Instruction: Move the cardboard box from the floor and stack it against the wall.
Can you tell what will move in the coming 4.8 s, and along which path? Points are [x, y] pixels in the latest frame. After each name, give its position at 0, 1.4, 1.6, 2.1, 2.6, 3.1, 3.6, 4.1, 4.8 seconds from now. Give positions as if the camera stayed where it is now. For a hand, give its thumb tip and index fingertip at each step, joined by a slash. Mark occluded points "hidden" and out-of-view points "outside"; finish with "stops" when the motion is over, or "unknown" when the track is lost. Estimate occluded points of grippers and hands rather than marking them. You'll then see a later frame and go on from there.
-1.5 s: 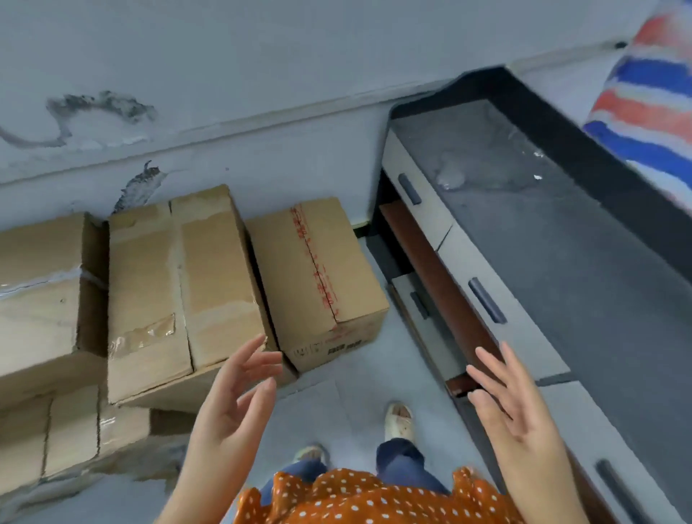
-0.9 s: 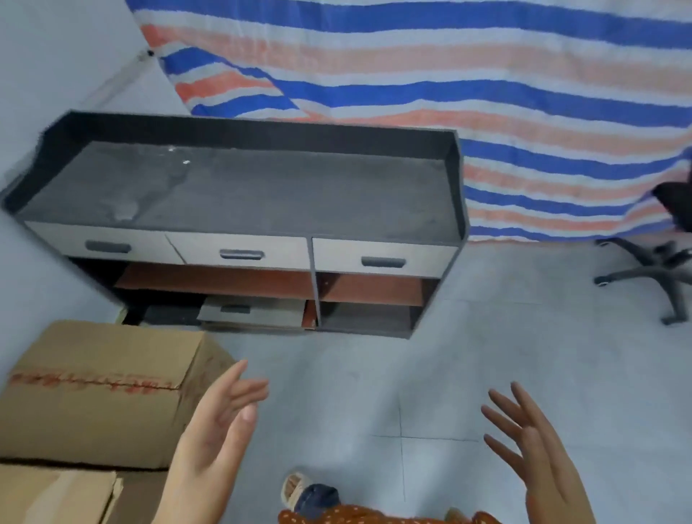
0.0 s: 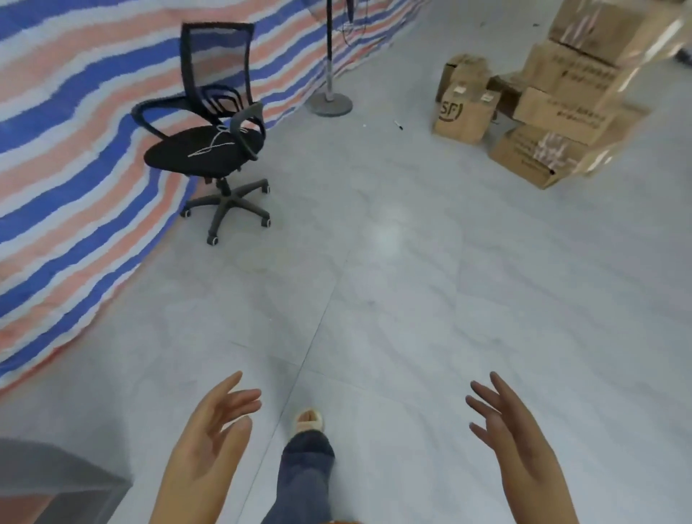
left hand: [242, 425]/[249, 388] [502, 108]/[496, 112] [513, 89]/[502, 98] [542, 41]/[539, 48] [587, 27]/[587, 29] [572, 14]/[571, 17] outside outside outside
right hand: [486, 413]/[488, 377] [580, 133]/[580, 132] [584, 103]/[578, 115] [613, 53]/[608, 68] [656, 56]/[654, 52] [648, 11]/[643, 24] outside/[654, 5] [658, 6]/[663, 8] [656, 7]/[657, 9]

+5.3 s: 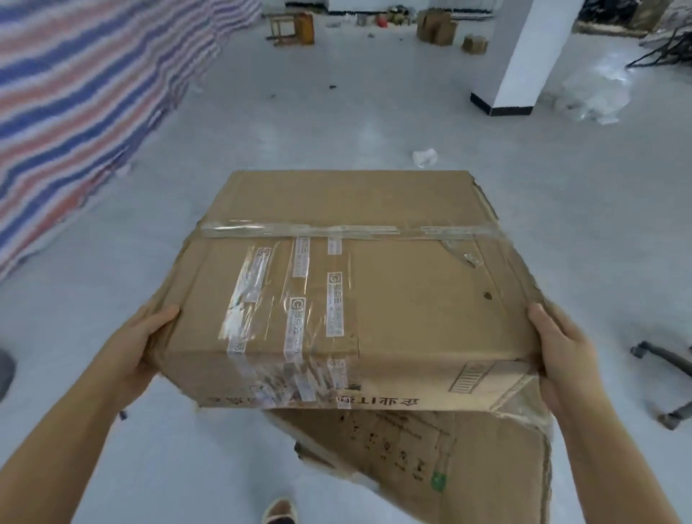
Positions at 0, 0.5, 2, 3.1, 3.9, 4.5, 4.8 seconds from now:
large cardboard box with white tape strips: [348, 290] outside hidden hidden hidden hidden hidden
right hand: [530, 305]/[522, 303] [269, 369]/[256, 347] unknown

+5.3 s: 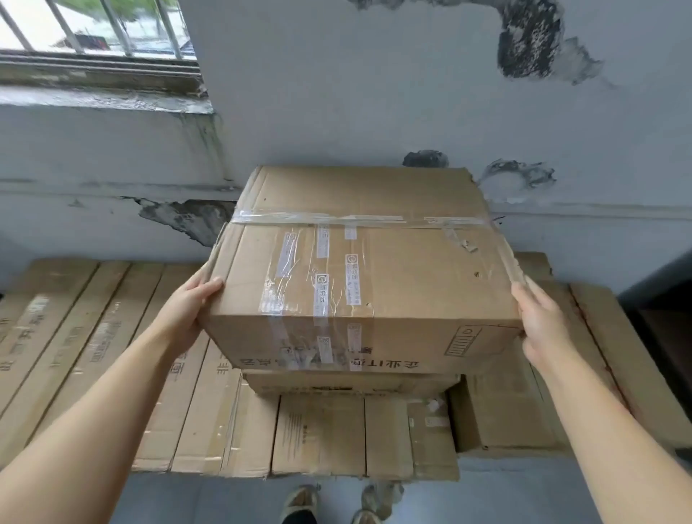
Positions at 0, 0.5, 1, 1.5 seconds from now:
large cardboard box with white tape strips: [363, 272] [361, 269] [366, 275] [375, 302]
left hand: [223, 282]/[228, 256] [235, 290]/[240, 273] [237, 299]/[243, 292] [260, 392]/[250, 349]
right hand: [513, 282]/[517, 272] [491, 309]/[496, 299] [493, 306]/[497, 299] [459, 418]/[468, 366]

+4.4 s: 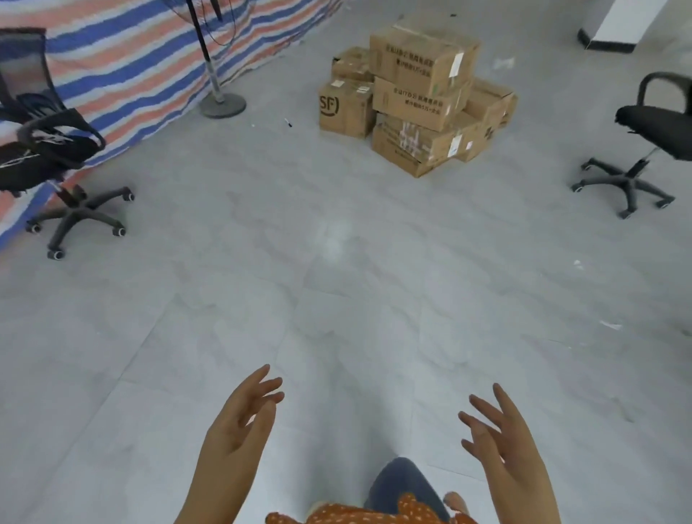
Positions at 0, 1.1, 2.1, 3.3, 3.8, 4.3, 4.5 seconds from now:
flat cardboard box with printed notice and green logos: [423, 57] [423, 57] [423, 57] [420, 54] [422, 43] [424, 24] [423, 22]
left hand: [268, 408]/[276, 368] [353, 96]/[357, 83] [386, 21]/[388, 15] [381, 32]/[377, 38] [384, 17]/[385, 20] [382, 1]/[383, 3] [379, 0]/[379, 2]
right hand: [470, 428]/[489, 390] [447, 114]/[453, 96] [453, 33]/[454, 27] [440, 53]/[441, 60] [450, 36]/[454, 38] [460, 20]/[462, 20] [463, 20]/[464, 20]

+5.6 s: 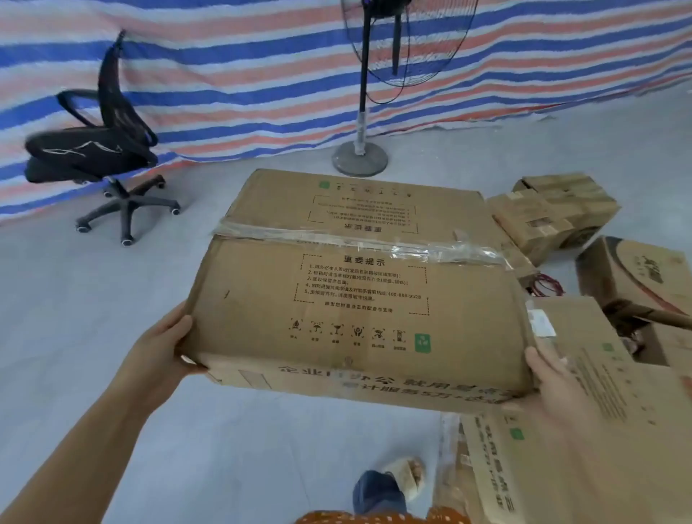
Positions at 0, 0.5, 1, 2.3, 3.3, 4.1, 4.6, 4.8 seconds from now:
flat cardboard box with printed notice and green logos: [359, 285] outside outside hidden hidden hidden hidden hidden
left hand: [189, 316]/[206, 293] outside outside unknown
right hand: [524, 349]/[517, 327] [261, 380]/[254, 356] [78, 327]/[63, 322] outside unknown

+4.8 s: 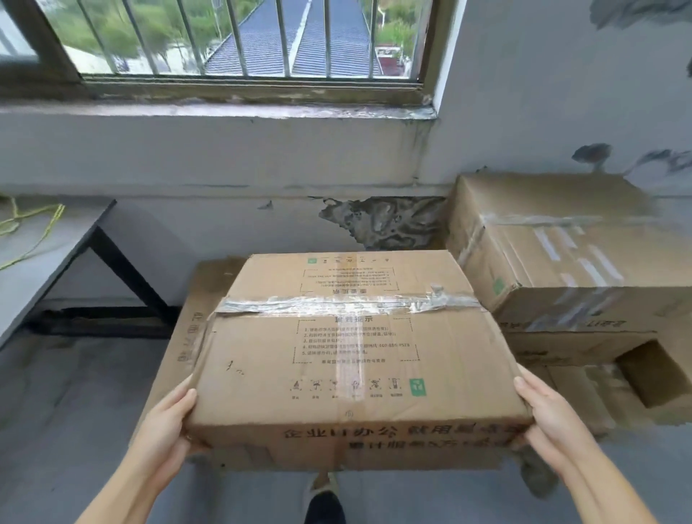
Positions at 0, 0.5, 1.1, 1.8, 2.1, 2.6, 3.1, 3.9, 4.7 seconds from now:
flat cardboard box with printed notice and green logos: [355, 354] [359, 290] [368, 283] [369, 282] [371, 282] [370, 283] stops
left hand: [198, 386]/[208, 363] [261, 313]/[264, 301] [282, 325]/[282, 324] [285, 327]/[284, 319] [286, 327]/[285, 316] [284, 329]/[283, 322] [299, 286]/[297, 276] [358, 329]/[366, 300] [401, 516]/[457, 469]
right hand: [509, 376]/[493, 355] [461, 323]/[462, 313] [451, 332]/[464, 343] [456, 337]/[468, 339] [449, 332]/[471, 332] [452, 336]/[474, 340] [451, 312]/[458, 300] [517, 371]/[527, 334] outside

